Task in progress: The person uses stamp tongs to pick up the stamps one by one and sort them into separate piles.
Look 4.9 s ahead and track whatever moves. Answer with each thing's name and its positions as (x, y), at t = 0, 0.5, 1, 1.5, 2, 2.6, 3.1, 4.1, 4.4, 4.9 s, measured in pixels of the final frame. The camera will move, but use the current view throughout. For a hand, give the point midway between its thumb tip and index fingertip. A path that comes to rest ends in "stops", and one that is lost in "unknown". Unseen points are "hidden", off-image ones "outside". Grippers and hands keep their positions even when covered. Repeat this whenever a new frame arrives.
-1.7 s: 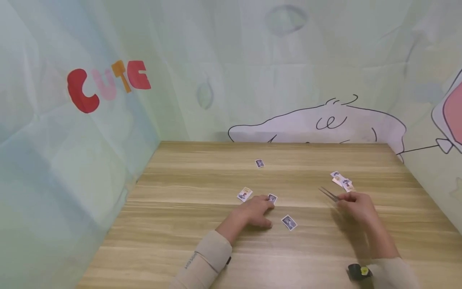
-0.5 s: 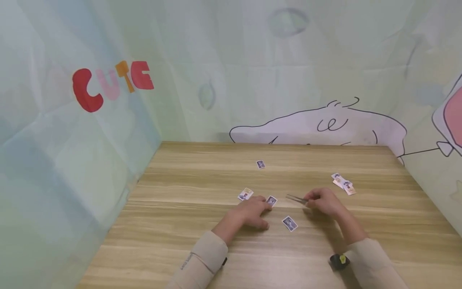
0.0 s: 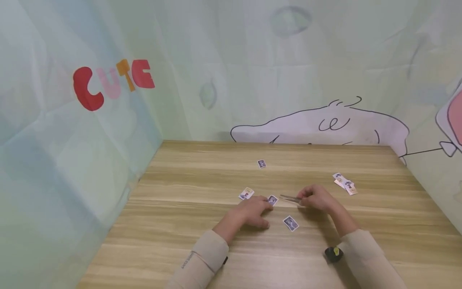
metal stamp tongs: (292, 199) (288, 198) (288, 199) (289, 199) (291, 198) (292, 190) (292, 184) (287, 173) (284, 171) (281, 169)
dark blue stamp: (272, 200) (272, 200) (272, 200) (273, 200) (275, 198) (275, 187) (275, 179) (271, 168) (269, 166) (267, 164)
left hand: (262, 215) (262, 215) (262, 214) (263, 214) (264, 216) (273, 227) (275, 233) stops
right hand: (290, 200) (287, 198) (285, 198) (286, 199) (290, 199) (289, 192) (288, 185) (282, 175) (279, 172) (275, 171)

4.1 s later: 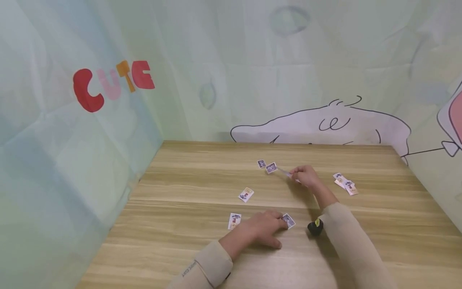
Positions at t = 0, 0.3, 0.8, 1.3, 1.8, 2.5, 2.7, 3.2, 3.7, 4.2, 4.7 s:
metal stamp tongs: (287, 173) (284, 171) (280, 169) (279, 168) (281, 173) (285, 182) (287, 185) (292, 191) (298, 197) (300, 203) (304, 211)
right hand: (282, 175) (278, 172) (275, 171) (275, 171) (278, 176) (283, 185) (284, 188) (289, 194) (296, 200) (298, 206) (302, 212)

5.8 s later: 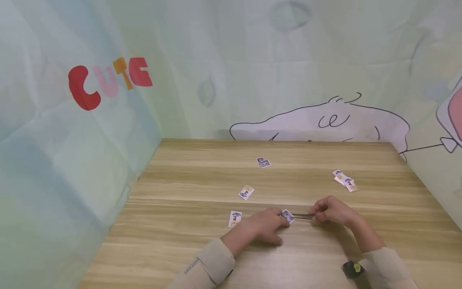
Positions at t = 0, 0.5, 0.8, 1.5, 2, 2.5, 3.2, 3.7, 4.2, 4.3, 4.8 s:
metal stamp tongs: (303, 216) (302, 215) (303, 214) (305, 211) (298, 203) (295, 196) (287, 188) (284, 182) (283, 177) (283, 175) (281, 170)
dark blue stamp: (287, 217) (288, 217) (289, 215) (288, 210) (283, 199) (280, 191) (273, 183) (270, 176) (269, 170) (269, 169) (269, 164)
left hand: (276, 232) (276, 232) (276, 232) (268, 229) (256, 222) (252, 215) (242, 208) (238, 203) stops
right hand: (302, 216) (300, 214) (300, 214) (301, 212) (295, 206) (291, 199) (284, 190) (280, 184) (279, 179) (278, 177) (277, 173)

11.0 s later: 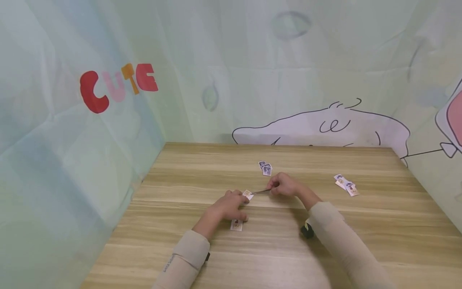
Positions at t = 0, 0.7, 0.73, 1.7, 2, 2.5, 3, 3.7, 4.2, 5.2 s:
metal stamp tongs: (263, 191) (264, 191) (265, 192) (285, 193) (293, 193) (306, 194) (315, 193) (330, 191) (342, 192) (360, 195)
cream illustrated stamp: (247, 196) (247, 195) (247, 195) (266, 188) (273, 188) (284, 188) (295, 185) (310, 182) (321, 181) (341, 182)
left hand: (240, 208) (239, 209) (239, 209) (236, 217) (234, 222) (231, 228) stops
right hand: (261, 192) (262, 191) (262, 191) (283, 195) (291, 195) (302, 197) (312, 196) (327, 195) (338, 195) (356, 201)

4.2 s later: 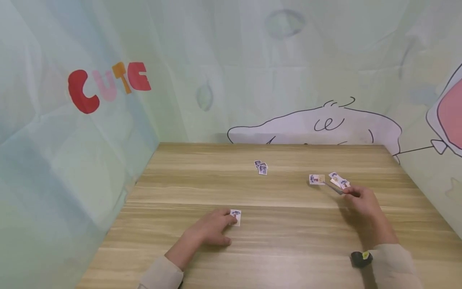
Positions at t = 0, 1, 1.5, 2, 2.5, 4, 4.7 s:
metal stamp tongs: (337, 189) (355, 193) (362, 195) (348, 189) (340, 190) (295, 192) (274, 202)
cream illustrated stamp: (317, 180) (336, 180) stops
right hand: (334, 193) (350, 198) (357, 198) (343, 193) (332, 192) (291, 194) (271, 203)

